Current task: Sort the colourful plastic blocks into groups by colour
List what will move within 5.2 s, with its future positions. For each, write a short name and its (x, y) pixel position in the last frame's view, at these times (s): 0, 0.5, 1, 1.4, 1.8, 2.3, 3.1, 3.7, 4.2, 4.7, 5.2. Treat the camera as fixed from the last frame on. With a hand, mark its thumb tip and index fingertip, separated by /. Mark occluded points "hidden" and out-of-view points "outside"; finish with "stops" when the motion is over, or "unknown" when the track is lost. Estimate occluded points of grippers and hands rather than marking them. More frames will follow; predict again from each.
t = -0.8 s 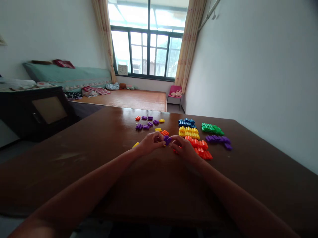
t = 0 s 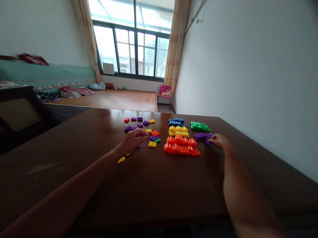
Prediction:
purple block: (128, 129) (128, 129) (130, 128) (143, 129) (169, 137) (203, 142) hidden hidden hidden hidden hidden
purple block: (154, 138) (154, 138) (154, 138) (154, 138) (154, 138) (154, 138) (154, 138) (148, 140) (149, 141) (159, 141) (198, 129)
orange block: (156, 133) (156, 133) (156, 133) (156, 133) (156, 133) (156, 133) (156, 133) (152, 135) (149, 137) (153, 137) (136, 133)
left hand: (148, 138)/(148, 137) (129, 128)/(128, 127) (133, 132)/(132, 128) (146, 134)/(148, 123) (169, 143)/(173, 129) (133, 129)/(133, 125) (142, 140)/(147, 136) (145, 143)/(150, 140) (143, 141)/(153, 136) (153, 141)/(157, 132) (135, 137)/(139, 130)
right hand: (210, 141)/(213, 143) (206, 139)/(209, 140) (195, 134)/(196, 134) (183, 132)/(182, 131) (171, 140)/(172, 135) (203, 141)/(209, 146) (192, 134)/(194, 137) (188, 134)/(190, 136) (185, 133)/(187, 136) (171, 138)/(170, 134) (201, 129)/(203, 129)

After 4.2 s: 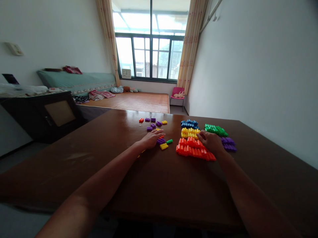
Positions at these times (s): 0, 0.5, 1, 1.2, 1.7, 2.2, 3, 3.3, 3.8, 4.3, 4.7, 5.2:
purple block: (161, 141) (171, 141) (213, 132) (228, 140) hidden hidden hidden hidden hidden hidden hidden hidden
green block: (169, 141) (169, 141) (169, 141) (169, 141) (169, 141) (169, 141) (169, 141) (169, 141) (169, 143) (161, 146) stops
orange block: (161, 137) (165, 136) (150, 132) (147, 134) (143, 134) (146, 135) stops
orange block: (142, 120) (142, 120) (142, 120) (142, 120) (142, 120) (142, 119) (145, 127) stops
yellow block: (164, 122) (164, 122) (164, 122) (164, 122) (164, 122) (164, 122) (164, 122) (164, 127) (164, 141) (155, 143) stops
yellow block: (161, 130) (161, 130) (161, 130) (161, 130) (161, 130) (161, 130) (161, 130) (161, 130) (159, 136) (154, 139) stops
yellow block: (164, 146) (164, 146) (164, 146) (164, 146) (164, 146) (164, 146) (164, 146) (164, 146) (165, 148) (155, 151) stops
left hand: (156, 140)/(165, 136) (165, 141)/(169, 133) (149, 136)/(152, 129) (147, 137)/(149, 131) (145, 136)/(147, 131) (145, 118)/(143, 117) (163, 122)/(162, 122) unknown
right hand: (198, 135)/(200, 138) (184, 139)/(182, 135) (215, 132)/(218, 132) (229, 138)/(232, 140) (231, 135)/(231, 135) (208, 133)/(206, 130) (205, 133)/(202, 132) (205, 133)/(202, 132) (206, 133)/(203, 132) (207, 134)/(204, 133) (199, 135)/(195, 133) (162, 146)/(159, 146)

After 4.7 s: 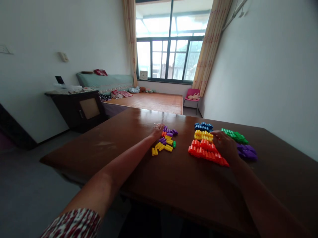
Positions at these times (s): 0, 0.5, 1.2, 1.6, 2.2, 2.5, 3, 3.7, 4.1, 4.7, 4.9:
green block: (174, 144) (172, 144) (235, 134) hidden hidden hidden hidden hidden hidden hidden hidden
purple block: hidden (174, 132) (174, 132) (174, 132) (173, 131) (201, 124) (240, 146) hidden hidden hidden hidden
purple block: hidden hidden (169, 134) (169, 134) (169, 134) (169, 134) (169, 134) (169, 134) (171, 136) (244, 138) (251, 145)
left hand: (164, 125)/(165, 130) (154, 126)/(157, 128) (157, 131)/(158, 130) (158, 131)/(159, 131) (158, 132)/(160, 133) (159, 133)/(160, 133) (159, 133)/(160, 133) (160, 137)/(163, 137) stops
right hand: (213, 138)/(209, 135) (174, 144)/(171, 144) (236, 134)/(237, 134) (221, 126)/(223, 127) (173, 132)/(175, 130) (203, 128)/(204, 125) (238, 147)/(244, 150) (204, 138)/(202, 136) (169, 135)/(171, 135) (244, 139)/(245, 138) (255, 145)/(259, 146)

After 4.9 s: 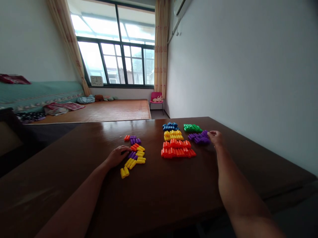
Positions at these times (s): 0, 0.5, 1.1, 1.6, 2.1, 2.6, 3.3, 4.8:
purple block: (137, 141) (137, 141) (137, 141) (141, 139) (186, 125) (202, 135) hidden hidden
purple block: (133, 155) (133, 155) (133, 155) (133, 155) (133, 155) (133, 155) (133, 155) (206, 134)
right hand: (207, 133)/(209, 133) (210, 132)/(210, 133) (152, 144)/(151, 142) (140, 142)/(141, 140) (184, 126)/(186, 125) (204, 137)/(205, 138) (172, 138)/(169, 135) (206, 130)/(209, 131)

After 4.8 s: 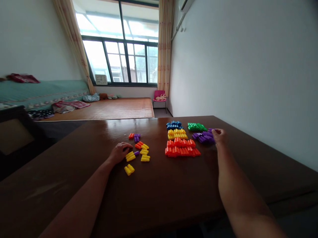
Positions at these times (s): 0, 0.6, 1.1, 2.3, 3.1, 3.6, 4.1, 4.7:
purple block: (137, 139) (137, 139) (137, 142) (194, 133) hidden hidden hidden hidden
purple block: (137, 136) (137, 136) (137, 136) (137, 136) (137, 136) (142, 131) (199, 126) hidden
left hand: (129, 149)/(133, 148) (128, 148)/(132, 147) (140, 135)/(139, 132) (197, 131)/(196, 132) (138, 135)/(138, 134) (144, 134)/(146, 130) (201, 126)/(200, 125) (205, 129)/(201, 130)
right hand: (211, 129)/(214, 130) (204, 128)/(206, 127) (186, 130)/(183, 127) (223, 132)/(221, 131) (219, 134)/(215, 134) unknown

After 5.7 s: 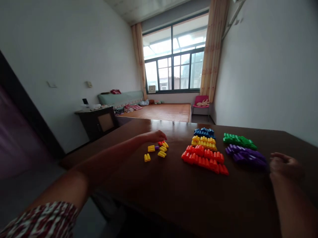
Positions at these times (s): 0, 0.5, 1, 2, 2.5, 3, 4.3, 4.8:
orange block: (161, 143) (161, 143) (161, 143) (161, 143) (163, 144) (166, 145) (192, 148) (192, 148)
purple block: (157, 148) (159, 146) (162, 142) (262, 154) hidden hidden hidden hidden
left hand: (165, 141)/(168, 142) (160, 148)/(159, 147) (163, 140)/(163, 138) (253, 151)/(267, 158) (194, 135)/(199, 137) (162, 150)/(171, 150) (183, 132)/(189, 133) (167, 144)/(170, 141)

